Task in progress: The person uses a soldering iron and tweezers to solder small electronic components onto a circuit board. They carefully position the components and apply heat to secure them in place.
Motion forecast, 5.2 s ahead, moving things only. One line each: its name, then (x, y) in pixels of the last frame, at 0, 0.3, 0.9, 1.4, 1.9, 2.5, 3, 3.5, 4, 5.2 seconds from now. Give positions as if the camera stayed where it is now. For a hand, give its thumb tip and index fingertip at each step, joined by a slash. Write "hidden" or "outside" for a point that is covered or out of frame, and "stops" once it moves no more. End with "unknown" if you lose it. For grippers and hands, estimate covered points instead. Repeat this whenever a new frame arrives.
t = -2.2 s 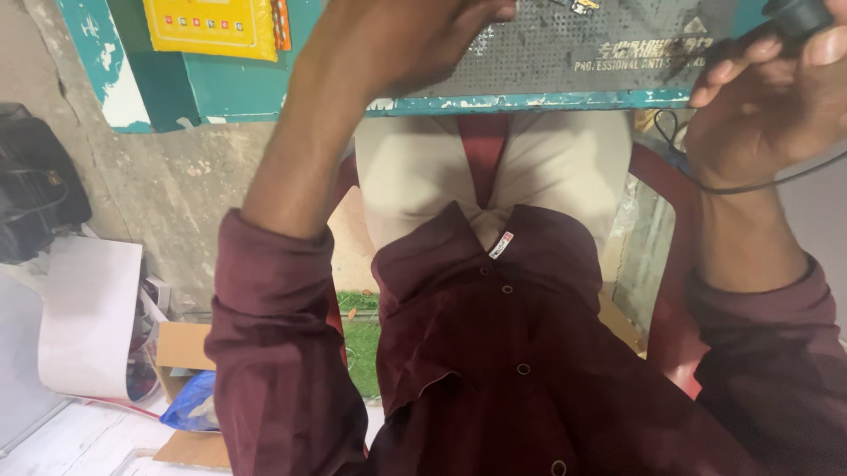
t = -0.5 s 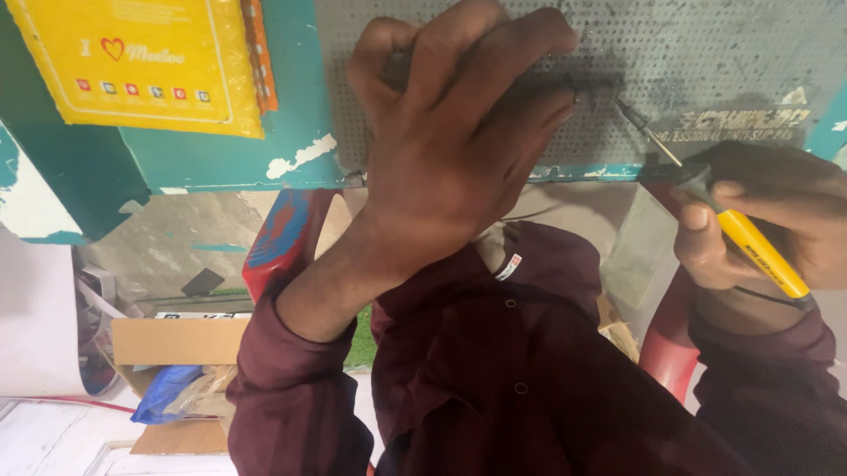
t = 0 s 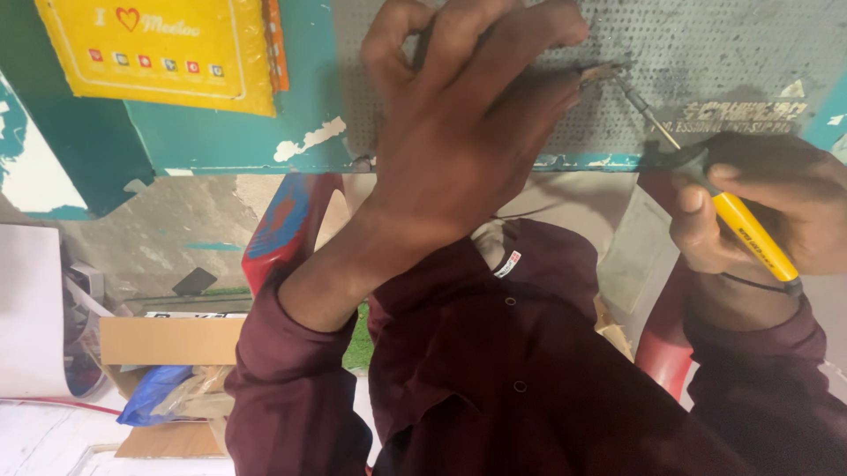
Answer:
yellow-handled soldering iron: (721, 200) (723, 200) (718, 206) (805, 197) (753, 201) (733, 194) (735, 188) (735, 187) (733, 192) (741, 190)
left hand: (547, 105)/(560, 85) (542, 107)/(556, 99) (538, 112)/(545, 100) (535, 108)/(542, 101) (528, 110)/(532, 112) (532, 104)/(529, 113) (535, 104)/(534, 106) (530, 112)/(535, 111) (532, 112)/(537, 113) (533, 113)/(533, 123)
right hand: (693, 186)/(722, 160) (693, 186)/(730, 163) (683, 181)/(727, 166) (735, 188)/(776, 167) (715, 184)/(773, 156) (692, 174)/(730, 146) (687, 165)/(713, 155) (689, 172)/(714, 155) (689, 172)/(729, 150) (698, 176)/(752, 147)

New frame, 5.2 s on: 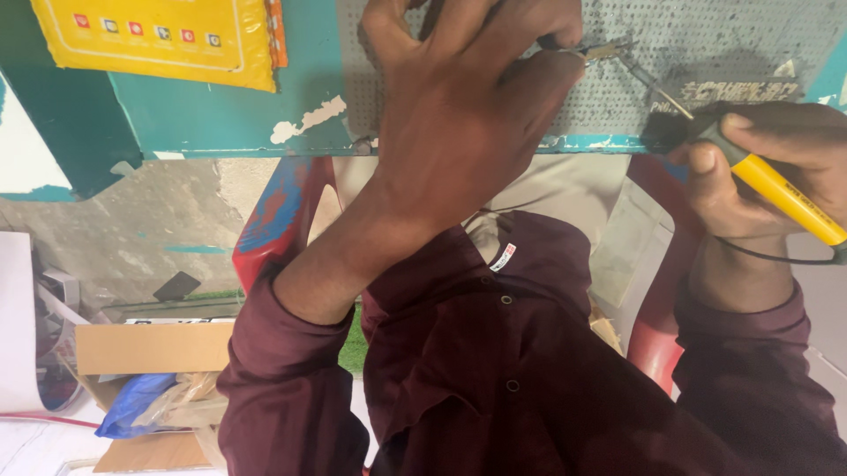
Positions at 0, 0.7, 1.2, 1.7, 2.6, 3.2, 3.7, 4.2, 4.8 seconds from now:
yellow-handled soldering iron: (741, 161) (744, 158) (742, 161) (739, 161) (743, 194) (751, 189) (742, 176) (750, 168) (758, 172)
small gold circuit board: (601, 52) (601, 52) (602, 54) (604, 50) (620, 108) stops
right hand: (698, 149)/(750, 119) (698, 149)/(751, 118) (698, 149)/(746, 121) (693, 148)/(704, 149) (709, 174)/(742, 160) (712, 181)/(752, 159) (703, 171)/(744, 147) (714, 156)/(737, 142) (723, 159)/(756, 141)

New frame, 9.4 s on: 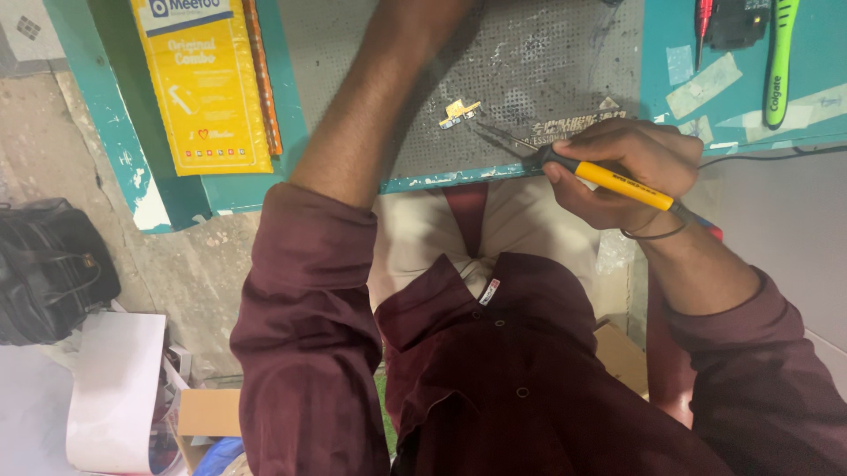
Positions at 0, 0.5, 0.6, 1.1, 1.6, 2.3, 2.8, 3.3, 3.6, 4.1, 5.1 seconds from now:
yellow-handled soldering iron: (580, 168) (580, 165) (578, 164) (602, 160) (595, 151) (590, 149) (590, 144) (594, 144) (598, 129) (653, 52) (605, 179)
metal tweezers: hidden hidden hidden (399, 67) (383, 128) (387, 133) (390, 132) (392, 132) (388, 132) (396, 133) (403, 124)
small gold circuit board: (461, 112) (461, 112) (461, 112) (461, 112) (461, 112) (461, 112) (461, 112) (461, 112) (461, 112) (461, 112) (469, 81)
right hand: (548, 155)/(570, 141) (547, 153)/(568, 138) (545, 154)/(567, 137) (566, 154)/(589, 135) (564, 143)/(583, 126) (560, 150)/(583, 126) (565, 144)/(584, 125) (570, 145)/(581, 127) (576, 135)/(591, 119) (656, 81)/(649, 67) (584, 172)/(592, 148)

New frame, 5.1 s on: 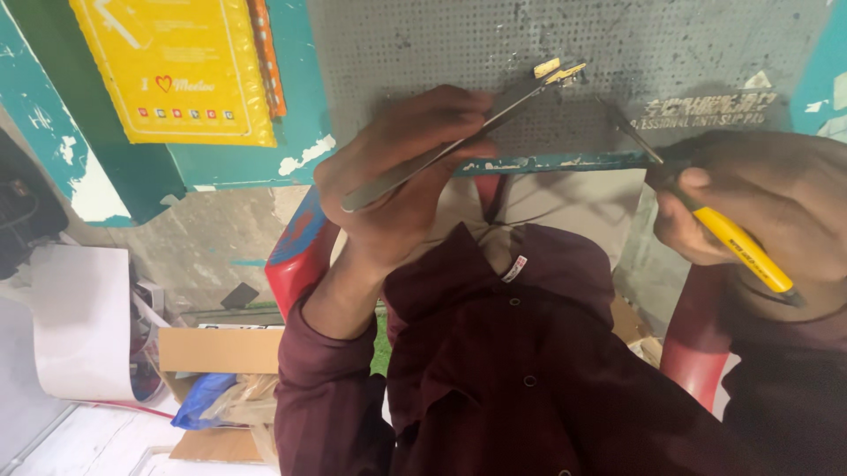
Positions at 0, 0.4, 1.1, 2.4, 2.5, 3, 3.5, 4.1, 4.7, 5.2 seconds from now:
yellow-handled soldering iron: (699, 212) (690, 199) (682, 184) (683, 183) (683, 182) (685, 180) (686, 175) (690, 177) (693, 180) (699, 177)
left hand: (477, 137)/(465, 111) (481, 129)/(477, 98) (496, 135)/(481, 103) (500, 140)/(482, 109) (500, 138)/(482, 107) (496, 140)/(474, 105) (489, 134)/(469, 103) (476, 132)/(473, 102) (473, 131)/(473, 104) (469, 130)/(473, 103)
right hand: (667, 188)/(697, 171) (662, 188)/(684, 169) (651, 175)/(679, 156) (656, 176)/(685, 151) (650, 174)/(679, 143) (651, 167)/(684, 148) (653, 164)/(682, 146) (648, 160)/(683, 138) (656, 168)/(694, 147) (669, 169)/(697, 152)

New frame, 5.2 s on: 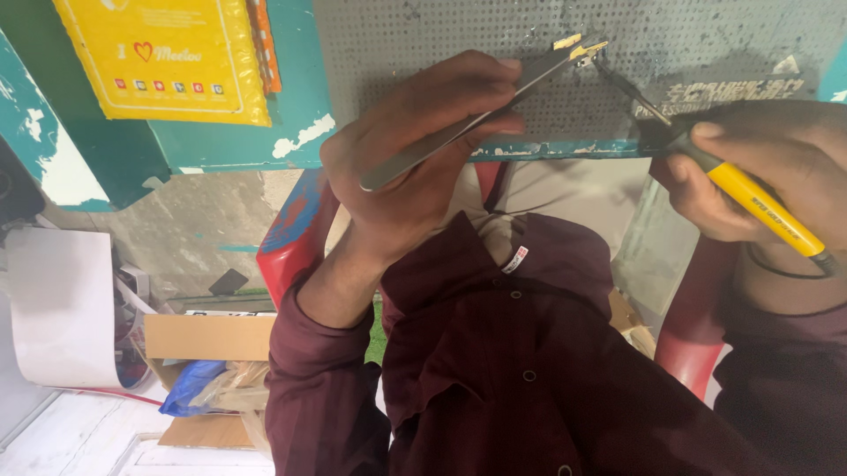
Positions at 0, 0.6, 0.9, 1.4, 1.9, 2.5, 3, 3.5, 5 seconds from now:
yellow-handled soldering iron: (716, 169) (719, 166) (716, 167) (721, 166) (722, 165) (718, 163) (728, 158) (749, 142) (781, 126)
left hand: (486, 115)/(496, 86) (489, 112)/(499, 82) (496, 122)/(504, 86) (489, 114)/(495, 85) (500, 116)/(504, 85) (499, 117)/(503, 92) (500, 121)/(491, 96) (489, 121)/(492, 94) (497, 136)/(493, 106)
right hand: (685, 160)/(716, 143) (689, 158)/(714, 143) (685, 161)/(709, 147) (690, 157)/(708, 152) (703, 160)/(707, 156) (685, 162)/(699, 143) (701, 156)/(718, 135) (709, 146)/(734, 116) (732, 132)/(757, 101)

